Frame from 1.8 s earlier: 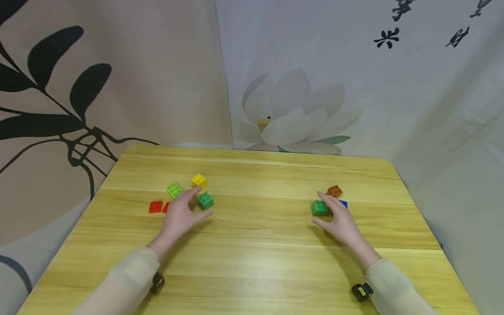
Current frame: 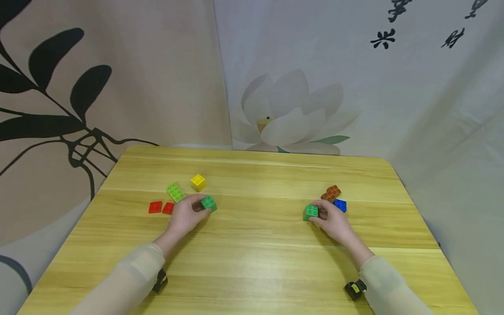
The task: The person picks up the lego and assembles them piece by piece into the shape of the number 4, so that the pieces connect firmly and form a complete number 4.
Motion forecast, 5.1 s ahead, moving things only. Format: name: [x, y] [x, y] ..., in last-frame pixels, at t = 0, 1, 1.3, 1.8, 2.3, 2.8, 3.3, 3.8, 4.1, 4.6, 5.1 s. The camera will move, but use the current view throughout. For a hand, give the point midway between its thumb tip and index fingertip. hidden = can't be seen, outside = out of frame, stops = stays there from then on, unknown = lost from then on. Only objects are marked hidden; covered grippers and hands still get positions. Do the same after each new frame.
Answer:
dark green square brick: [209, 204] [230, 205] [241, 206] [253, 204] [260, 203] stops
dark green square brick: [311, 213] [279, 210] [268, 211] [263, 210] [263, 212] [262, 213] [262, 213] [262, 212] [261, 213] [262, 212] hidden
left hand: [204, 204] [224, 204] [235, 205] [248, 205] [256, 201] stops
right hand: [306, 211] [272, 209] [262, 210] [257, 210] stops

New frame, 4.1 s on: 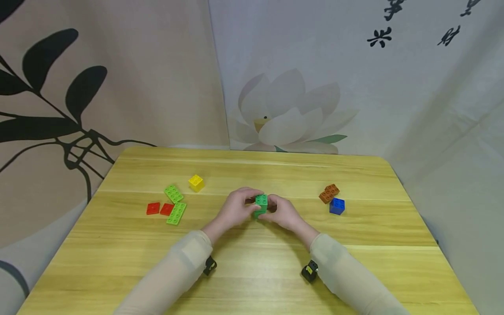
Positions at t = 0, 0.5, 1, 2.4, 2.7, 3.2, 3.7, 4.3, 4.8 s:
left hand: [258, 200] [258, 202] [258, 202] [258, 201] [253, 199] [233, 207] [204, 204] [183, 204] [173, 210]

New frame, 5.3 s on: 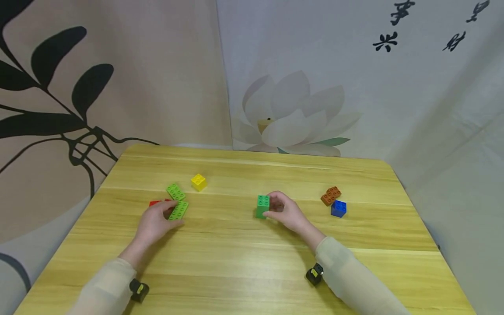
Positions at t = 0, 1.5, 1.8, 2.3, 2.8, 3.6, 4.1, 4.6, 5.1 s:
lime green flat plate: [179, 211] [189, 212] [202, 209] [225, 204] [245, 197] [258, 198] stops
left hand: [176, 211] [186, 211] [200, 208] [223, 203] [243, 196] [256, 197] stops

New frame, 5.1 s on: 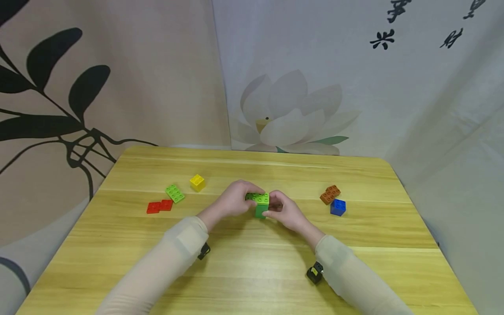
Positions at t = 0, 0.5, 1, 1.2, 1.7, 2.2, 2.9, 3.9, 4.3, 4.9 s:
left hand: [255, 198] [255, 199] [255, 199] [255, 199] [256, 199] [252, 195] [201, 179] [173, 190] [176, 194] [181, 195]

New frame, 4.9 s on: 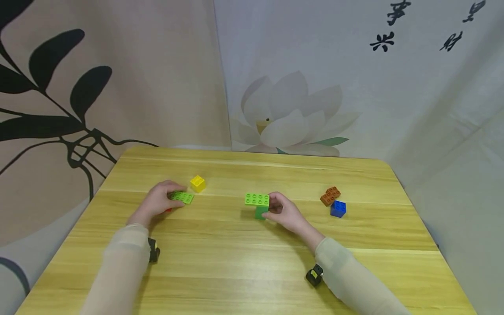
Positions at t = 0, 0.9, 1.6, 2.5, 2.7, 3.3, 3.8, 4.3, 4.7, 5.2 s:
lime green flat plate: [183, 198] [183, 198] [185, 195] [216, 193] [225, 194] [246, 195] stops
left hand: [181, 196] [182, 198] [183, 195] [215, 193] [223, 193] [243, 196] stops
right hand: [259, 207] [259, 200] stops

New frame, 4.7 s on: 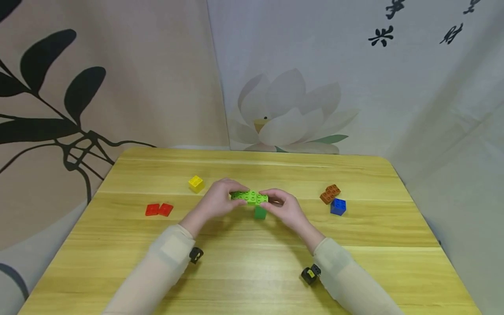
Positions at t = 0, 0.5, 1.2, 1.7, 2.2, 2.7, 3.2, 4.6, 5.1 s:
left hand: [244, 196] [244, 196] [244, 197] [244, 197] [243, 197] [229, 193] [202, 196] [149, 205] [150, 208]

